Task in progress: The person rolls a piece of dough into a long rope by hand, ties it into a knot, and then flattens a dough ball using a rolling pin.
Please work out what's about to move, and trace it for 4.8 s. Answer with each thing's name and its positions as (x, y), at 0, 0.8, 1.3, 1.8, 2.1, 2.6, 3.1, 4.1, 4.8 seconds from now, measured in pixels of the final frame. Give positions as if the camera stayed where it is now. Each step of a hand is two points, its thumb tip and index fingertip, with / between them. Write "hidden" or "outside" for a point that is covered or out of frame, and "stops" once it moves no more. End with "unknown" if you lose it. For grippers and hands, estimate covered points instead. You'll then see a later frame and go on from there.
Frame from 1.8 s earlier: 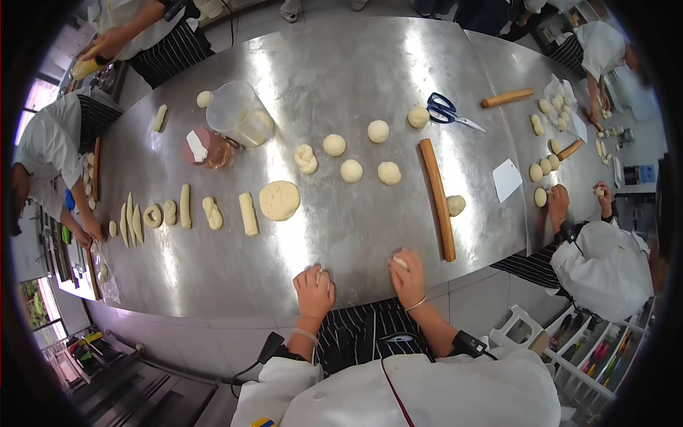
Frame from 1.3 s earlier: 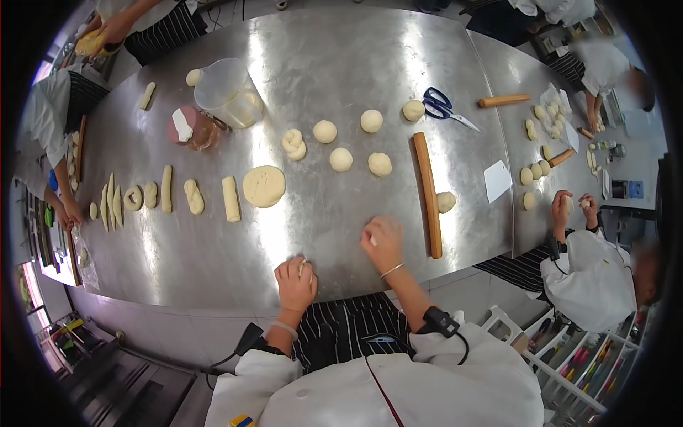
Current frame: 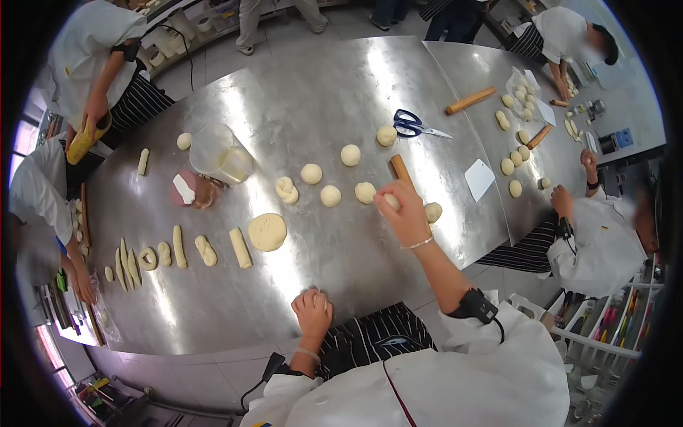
smooth dough ball: (392, 202) (372, 166) stops
round dough ball: (386, 136) (386, 136) (390, 132) (397, 216) (360, 273) (371, 281) hidden hidden (372, 277)
creased piece of dough: hidden hidden hidden hidden (311, 297) hidden hidden (307, 292) (301, 287)
left hand: (326, 301)/(322, 295) (324, 300)/(322, 295) (323, 300)/(320, 294) (323, 299)/(320, 293) (296, 284)/(307, 285) (362, 277)/(351, 250) (340, 293)/(347, 283) (308, 303)/(293, 284) (293, 297)/(289, 281)
right hand: (376, 201)/(379, 197) (378, 169)/(374, 156) (388, 136)/(384, 130) (388, 220)/(385, 217) (360, 285)/(353, 270) (373, 264)/(369, 262) (380, 271)/(379, 266) (366, 268)/(373, 260) (350, 280)/(358, 275)

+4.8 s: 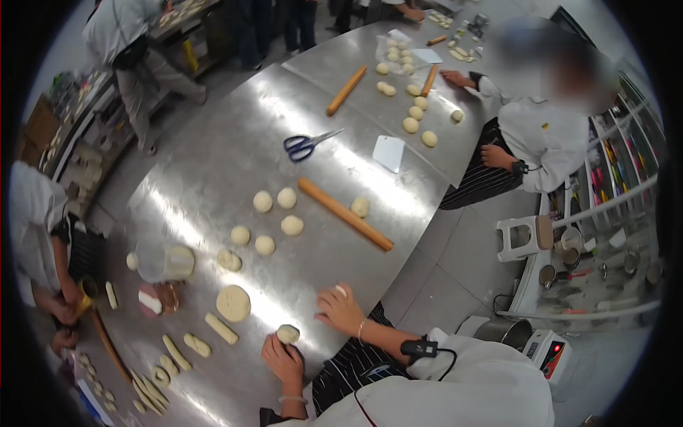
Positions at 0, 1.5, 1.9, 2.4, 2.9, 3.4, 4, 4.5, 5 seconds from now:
round dough ball: (339, 292) (372, 297) (373, 291) (374, 283) (367, 291) (367, 291) (367, 291) (366, 275) (360, 280)
left hand: (287, 346)/(274, 335) (286, 347)/(272, 334) (285, 347)/(271, 335) (283, 347)/(270, 335) (372, 322)/(364, 302) (428, 319)/(418, 290) (423, 318)/(412, 303) (278, 371)/(269, 368) (281, 371)/(271, 367)
right hand: (323, 305)/(326, 298) (360, 296)/(361, 289) (356, 301)/(356, 297) (362, 290)/(365, 285) (348, 307)/(341, 290) (377, 281)/(362, 277) (365, 275)/(362, 267) (359, 285)/(358, 277) (354, 294)/(351, 281)

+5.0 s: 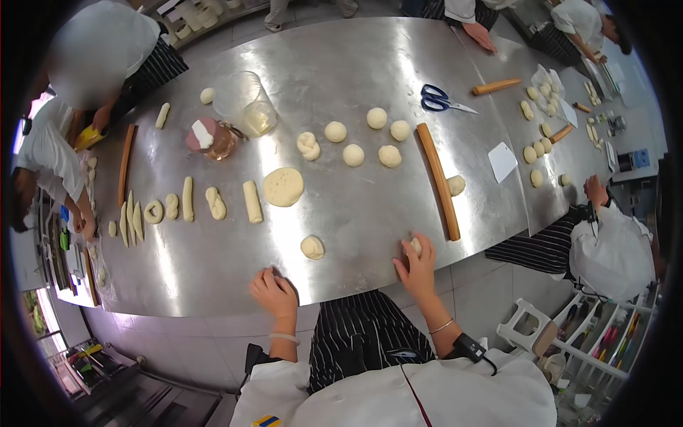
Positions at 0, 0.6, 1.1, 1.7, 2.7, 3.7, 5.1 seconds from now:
wooden rolling pin: (441, 180) (441, 180) (441, 180) (441, 180) (441, 180) (441, 180) (458, 185)
round dough ball: (415, 247) (341, 193) (324, 173) stops
creased piece of dough: (313, 248) (313, 248) (313, 248) (313, 248) (313, 248) (315, 248) (359, 249)
knotted dough: (308, 146) (308, 146) (308, 146) (304, 143) (296, 140) stops
left hand: (277, 279)/(271, 269) (282, 280)/(276, 271) (287, 281)/(281, 273) (287, 281)/(282, 274) (293, 281)/(289, 274) (319, 257)/(308, 235) (365, 258)/(359, 240)
right hand: (400, 255)/(408, 241) (328, 203)/(328, 185) (304, 159)/(302, 143) (303, 151)/(303, 137) (307, 215)/(306, 212) (377, 281)/(379, 276) (445, 228)/(446, 225)

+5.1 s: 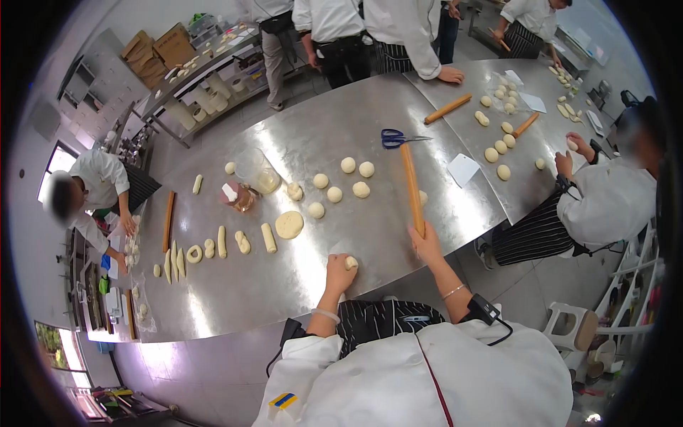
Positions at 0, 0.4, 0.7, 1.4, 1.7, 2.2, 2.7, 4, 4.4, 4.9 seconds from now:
wooden rolling pin: (414, 195) (383, 230) (372, 232) (351, 243) (341, 256) (346, 258) (347, 258) (376, 232) (351, 255) (343, 260)
left hand: (354, 267)/(348, 255) (355, 280)/(356, 264) (347, 269)/(350, 254) (315, 269)/(305, 254) (315, 263)/(310, 257) (320, 264)/(317, 266) (319, 266)/(317, 268) (365, 270)/(351, 242) (306, 265)/(295, 254) (314, 262)/(313, 263)
right hand: (410, 230)/(413, 229) (397, 264)/(403, 258) (387, 265)/(395, 261) (381, 254)/(384, 247) (375, 253)/(370, 246) (375, 254)/(369, 246) (372, 256)/(370, 246) (409, 230)/(402, 253) (384, 237)/(392, 251) (367, 240)/(378, 249)

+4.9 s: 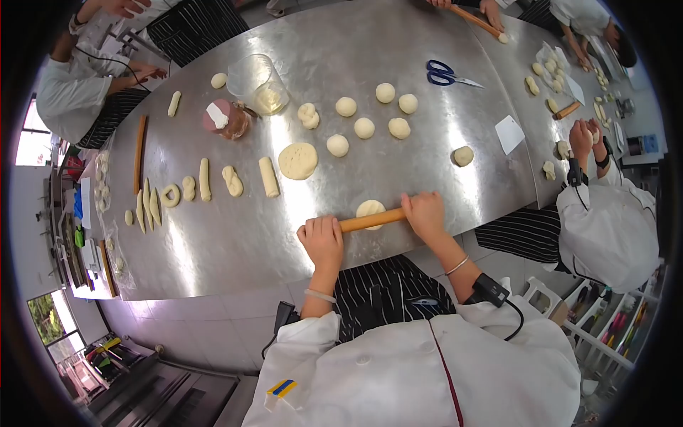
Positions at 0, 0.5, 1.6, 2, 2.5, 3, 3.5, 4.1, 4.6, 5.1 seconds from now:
wooden rolling pin: (371, 220) (375, 221) (370, 204) (366, 191) (360, 177) (359, 172) (371, 203) (368, 201) (361, 175) (358, 170)
left hand: (334, 221)/(332, 220) (342, 224)/(338, 228) (329, 202)/(327, 184) (324, 184)/(327, 171) (320, 161)/(325, 152) (324, 154)/(325, 142) (348, 207)/(337, 187) (336, 200)/(327, 181) (317, 166)/(313, 143) (336, 186)/(333, 170)
right hand: (402, 197)/(412, 208) (403, 193)/(414, 205) (407, 173)/(406, 173) (402, 153)/(402, 153) (393, 129)/(392, 130) (386, 127)/(386, 124) (400, 187)/(402, 180) (401, 180)/(403, 174) (391, 135)/(389, 131) (379, 143)/(380, 137)

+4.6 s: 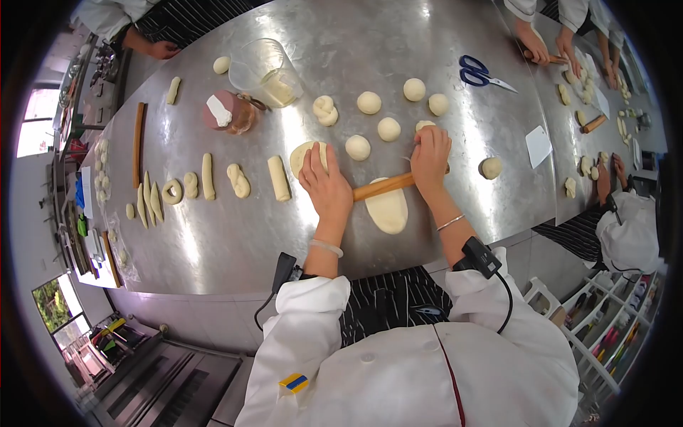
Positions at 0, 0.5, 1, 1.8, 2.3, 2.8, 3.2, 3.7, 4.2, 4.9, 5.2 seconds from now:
wooden rolling pin: (383, 186) (380, 180) (384, 190) (390, 218) (386, 201) (380, 178) (378, 169) (381, 173) (391, 216) (386, 208) (384, 195)
left hand: (334, 171)/(330, 146) (354, 194)/(352, 177) (350, 206)/(351, 187) (373, 247)/(364, 221) (379, 222)/(355, 190) (371, 182)/(350, 150) (366, 170)/(348, 136) (346, 189)/(350, 171) (357, 231)/(355, 215) (379, 236)/(361, 206) (377, 215)/(354, 183)
right hand: (419, 142)/(418, 137) (406, 151)/(408, 145) (416, 192)/(410, 177) (413, 237)/(419, 207) (402, 211)/(413, 173) (388, 163)/(393, 126) (385, 141)/(392, 106) (417, 166)/(411, 154) (428, 215)/(422, 200) (405, 231)/(417, 191) (398, 206)/(410, 167)

